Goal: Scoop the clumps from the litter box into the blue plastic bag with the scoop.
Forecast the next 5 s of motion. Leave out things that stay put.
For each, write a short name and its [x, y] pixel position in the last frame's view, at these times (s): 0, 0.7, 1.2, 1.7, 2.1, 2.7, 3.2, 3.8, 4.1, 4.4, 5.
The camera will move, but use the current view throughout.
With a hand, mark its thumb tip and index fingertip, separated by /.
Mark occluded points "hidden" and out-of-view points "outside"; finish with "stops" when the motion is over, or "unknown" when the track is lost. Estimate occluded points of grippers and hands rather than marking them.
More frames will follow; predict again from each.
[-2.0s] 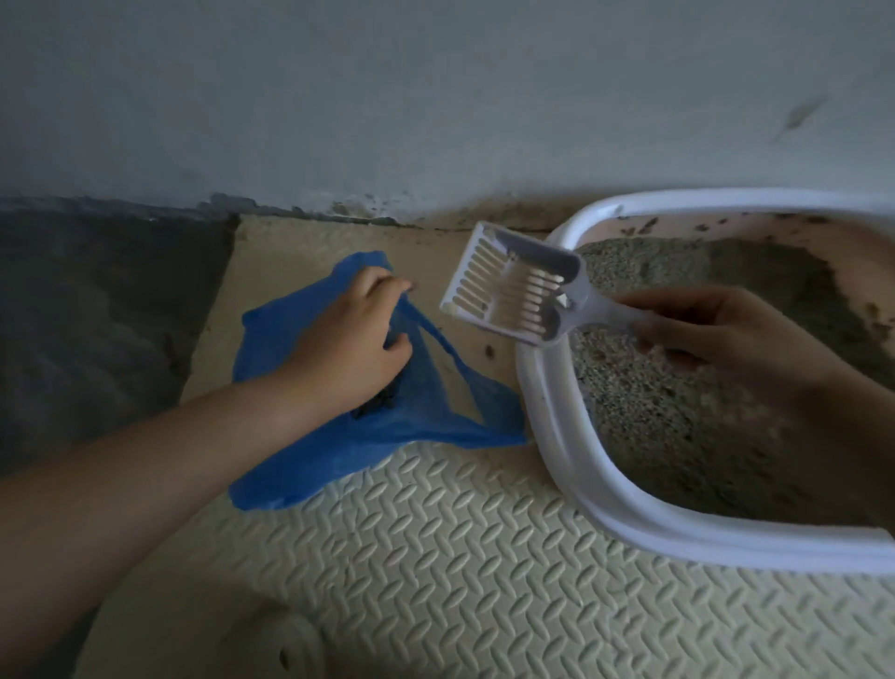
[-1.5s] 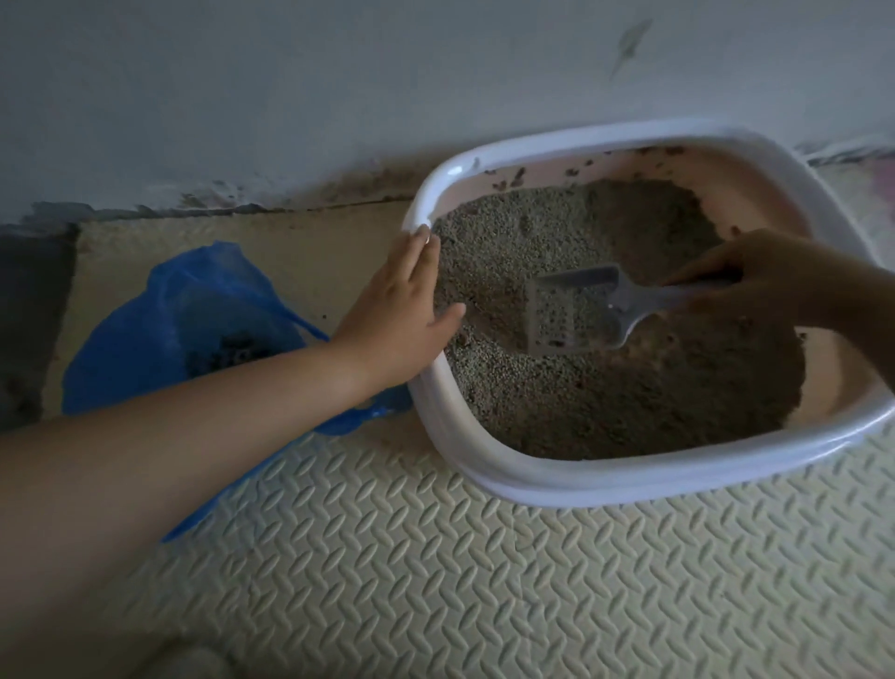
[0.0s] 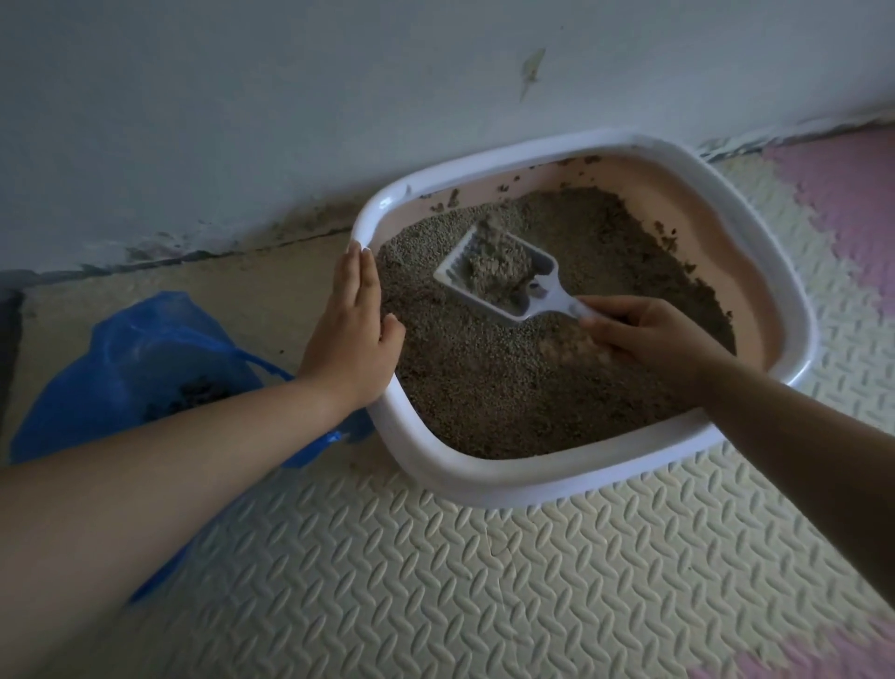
gray slotted litter scoop: [520, 281] [524, 277] [469, 291] [438, 268] [515, 245] [533, 288] [524, 293] [432, 313] [283, 357] [201, 392] [142, 407]
blue plastic bag: [157, 392] [157, 392] [157, 392] [157, 392] [157, 392] [157, 392] [157, 392] [157, 392] [157, 392] [105, 474] [121, 458]
bunch of litter clumps: [496, 269] [505, 275] [455, 296] [424, 260] [493, 242] [514, 291] [506, 296] [407, 307] [259, 350] [176, 387] hidden
left hand: [393, 307]/[366, 248] [396, 309]/[366, 248] [377, 271]/[363, 211] [377, 271]/[366, 213] [374, 270]/[364, 211] [374, 270]/[362, 212] [377, 273]/[361, 218] [310, 304]/[293, 237] [158, 407]/[160, 355] [88, 439]/[90, 375] [76, 439]/[69, 355]
right hand: [581, 320]/[564, 300] [588, 307]/[575, 285] [497, 300]/[508, 325] [470, 293]/[462, 304] [559, 282]/[549, 261] [598, 321]/[585, 295] [589, 331]/[570, 306] [506, 339]/[487, 315] [368, 361]/[338, 343] [275, 379]/[249, 367] [256, 428]/[150, 383]

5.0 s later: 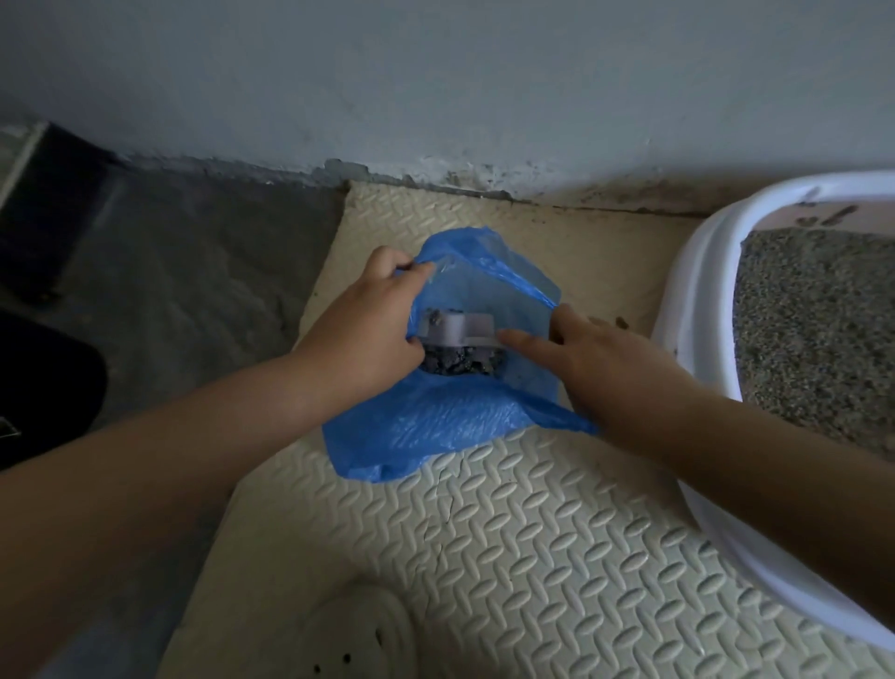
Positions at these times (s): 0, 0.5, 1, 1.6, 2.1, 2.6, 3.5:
gray slotted litter scoop: [473, 332] [486, 347] [580, 308] [863, 326] outside outside [791, 405]
blue plastic bag: [445, 371] [448, 372] [452, 376] [452, 324] stops
left hand: [415, 338]/[431, 261] [412, 339]/[425, 255] [438, 332]/[448, 247] [672, 349]/[679, 268] [775, 334]/[770, 250] [750, 329]/[749, 248] [749, 321]/[752, 246]
right hand: [556, 394]/[493, 314] [585, 385]/[528, 343] [689, 351]/[649, 337] outside outside outside [836, 434]/[879, 449]

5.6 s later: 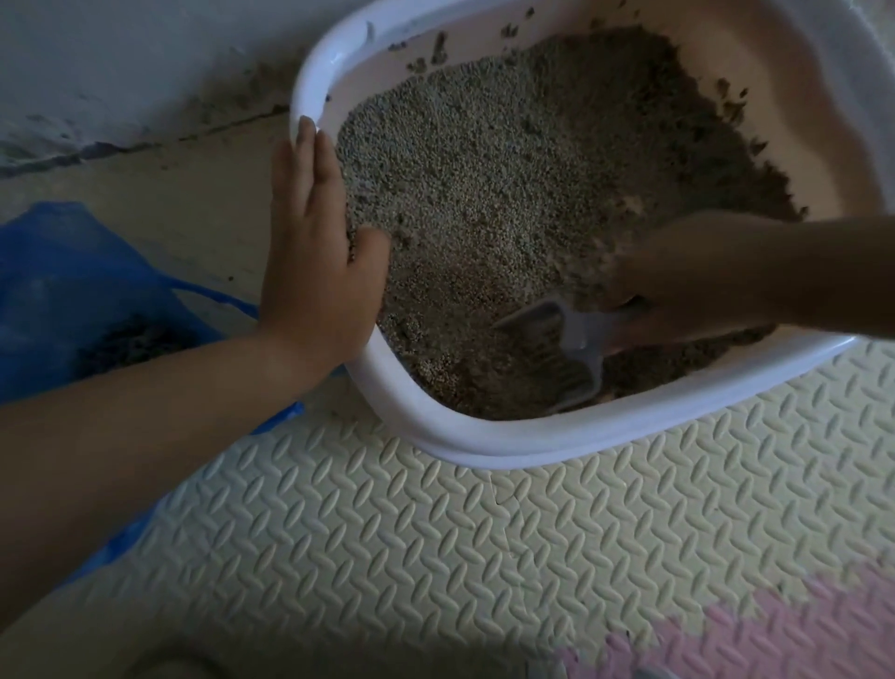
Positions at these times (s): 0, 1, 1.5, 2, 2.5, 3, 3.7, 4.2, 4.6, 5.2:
gray slotted litter scoop: [571, 346] [475, 312] [545, 241] [561, 253] [572, 228] [563, 245] [562, 244] [549, 267] [483, 257] [146, 325]
blue plastic bag: [91, 343] [91, 343] [91, 343] [91, 343] [91, 343] [91, 343] [91, 343] [91, 343] [91, 343] [118, 409]
bunch of litter clumps: hidden hidden [503, 241] [535, 249] [551, 222] [540, 247] [538, 247] [521, 279] [455, 275] [133, 354]
left hand: [363, 217]/[320, 128] [356, 205]/[320, 128] [353, 198]/[319, 128] [355, 204]/[317, 128] [355, 205]/[317, 128] [355, 206]/[319, 129] [355, 206]/[320, 125] [360, 206]/[321, 129] [297, 255]/[247, 159] [14, 410]/outside
right hand: [575, 350]/[612, 332] [510, 308]/[537, 290] [603, 267]/[607, 241] [630, 297]/[654, 293] [636, 292]/[651, 287] [631, 293]/[643, 288] [628, 301]/[638, 291] [616, 311]/[620, 291] [564, 315]/[560, 285] [212, 332]/[249, 310]

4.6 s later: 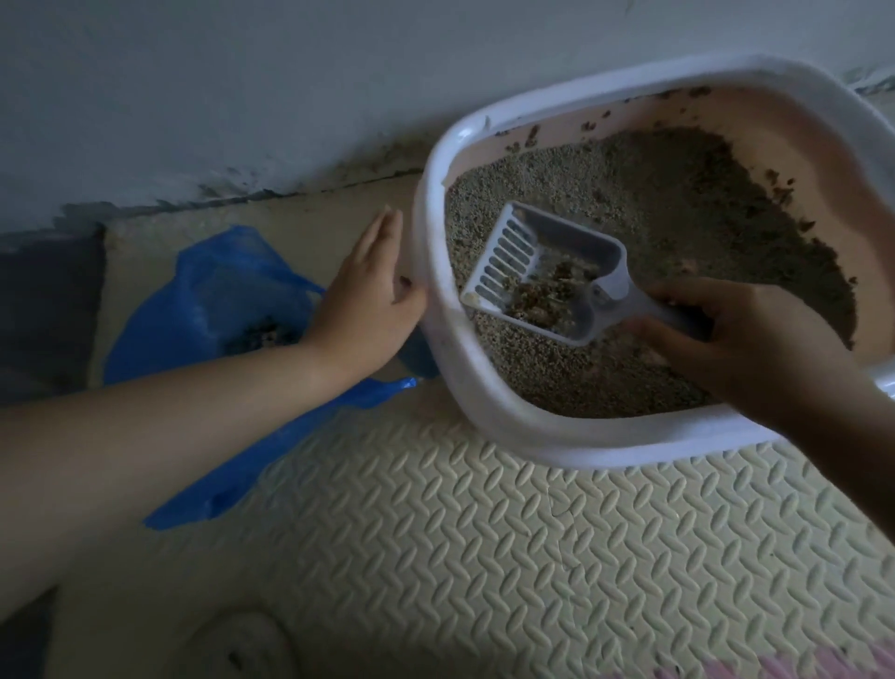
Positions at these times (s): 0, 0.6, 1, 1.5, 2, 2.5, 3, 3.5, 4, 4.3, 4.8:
gray slotted litter scoop: [571, 281] [317, 307] [234, 339] [246, 334] [315, 282] [599, 271] [643, 290] [526, 293] [547, 276] [610, 226] [606, 220]
blue plastic bag: [238, 347] [238, 385] [236, 377] [241, 378] [249, 386] [233, 333] stops
bunch of litter clumps: [547, 294] [303, 328] [228, 360] hidden hidden hidden hidden hidden hidden hidden hidden
left hand: [422, 272]/[398, 202] [202, 364]/[183, 297] [177, 372]/[147, 283] [176, 376]/[148, 283] [212, 346]/[175, 260] [462, 299]/[437, 209] [478, 285]/[450, 196] stops
right hand: [635, 327]/[630, 309] [369, 314]/[387, 306] [329, 333]/[282, 310] [343, 329]/[285, 311] [389, 284]/[375, 283] [669, 278]/[658, 269] [680, 263]/[672, 271] [565, 292]/[554, 284] [607, 286]/[593, 270] [662, 260]/[647, 241] [662, 266]/[650, 245]

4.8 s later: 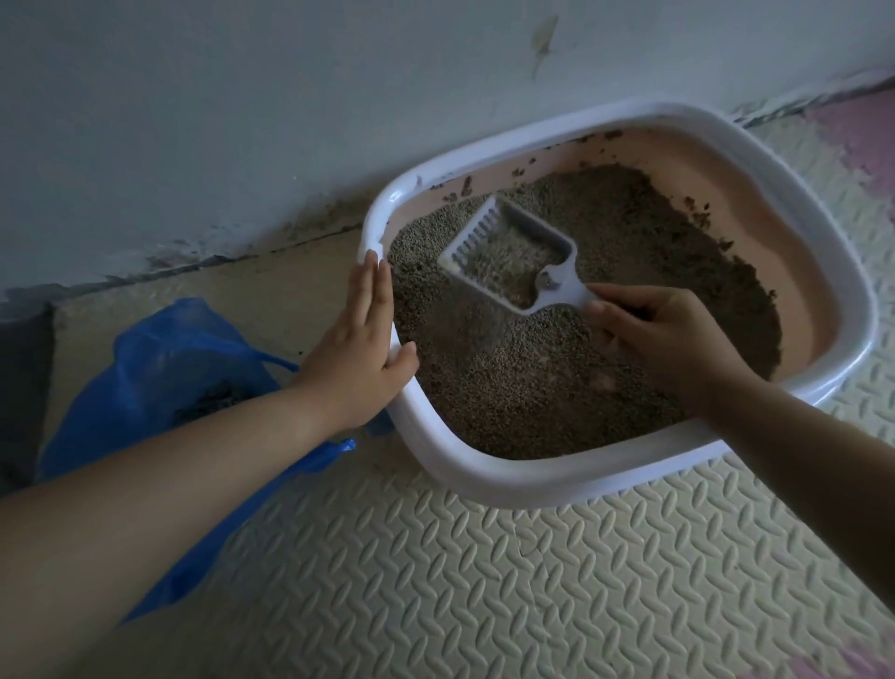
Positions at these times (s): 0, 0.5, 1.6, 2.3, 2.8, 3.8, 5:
gray slotted litter scoop: [530, 265] [544, 251] [451, 291] [530, 274] [561, 312] [465, 338] [558, 321]
bunch of litter clumps: [509, 263] [527, 256] [410, 287] [504, 274] [540, 314] [430, 347] [531, 321]
left hand: [417, 341]/[383, 256] [417, 341]/[385, 255] [421, 350]/[376, 260] [418, 348]/[374, 257] [422, 350]/[378, 259] [444, 402]/[386, 278] [443, 413]/[384, 277]
right hand: [585, 303]/[573, 284] [600, 298]/[586, 280] [491, 285]/[479, 279] [591, 297]/[572, 282] [634, 319]/[619, 304] [504, 324]/[488, 320] [631, 334]/[611, 314]

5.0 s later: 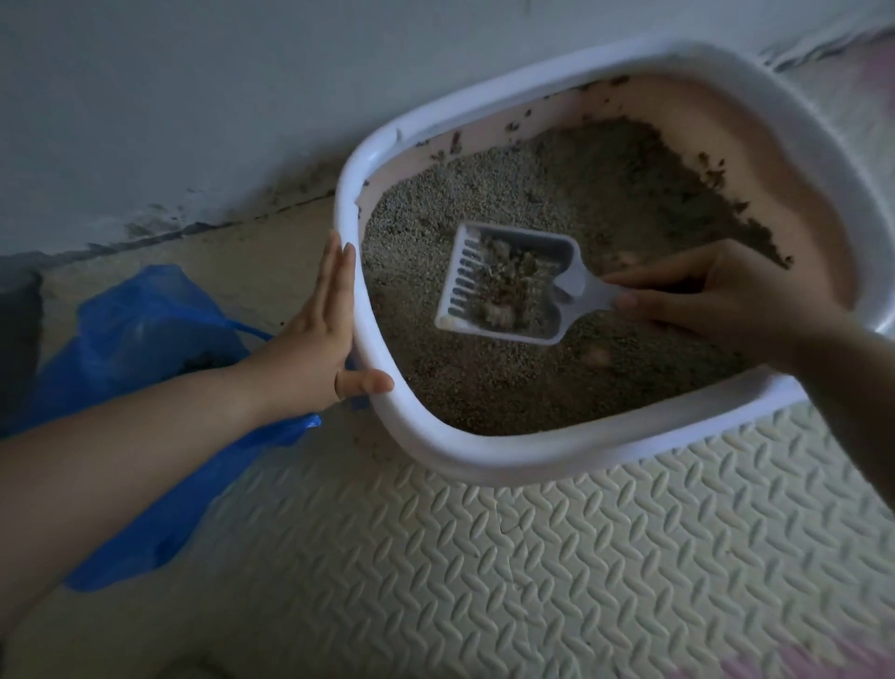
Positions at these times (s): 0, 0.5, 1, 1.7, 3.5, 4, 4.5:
gray slotted litter scoop: [537, 287] [547, 304] [512, 293] [183, 324] [297, 228] [556, 261] [469, 328]
bunch of litter clumps: [508, 287] [521, 307] [480, 301] [157, 336] hidden hidden hidden
left hand: [409, 386]/[352, 240] [399, 388]/[350, 242] [397, 379]/[348, 240] [126, 409]/[110, 353] [237, 340]/[201, 249] [432, 346]/[365, 249] [445, 412]/[385, 256]
right hand: [616, 302]/[595, 279] [636, 329]/[607, 309] [599, 321]/[576, 302] [244, 303]/[234, 295] [366, 240]/[375, 227] [581, 11]/[562, 53] [500, 277]/[493, 289]

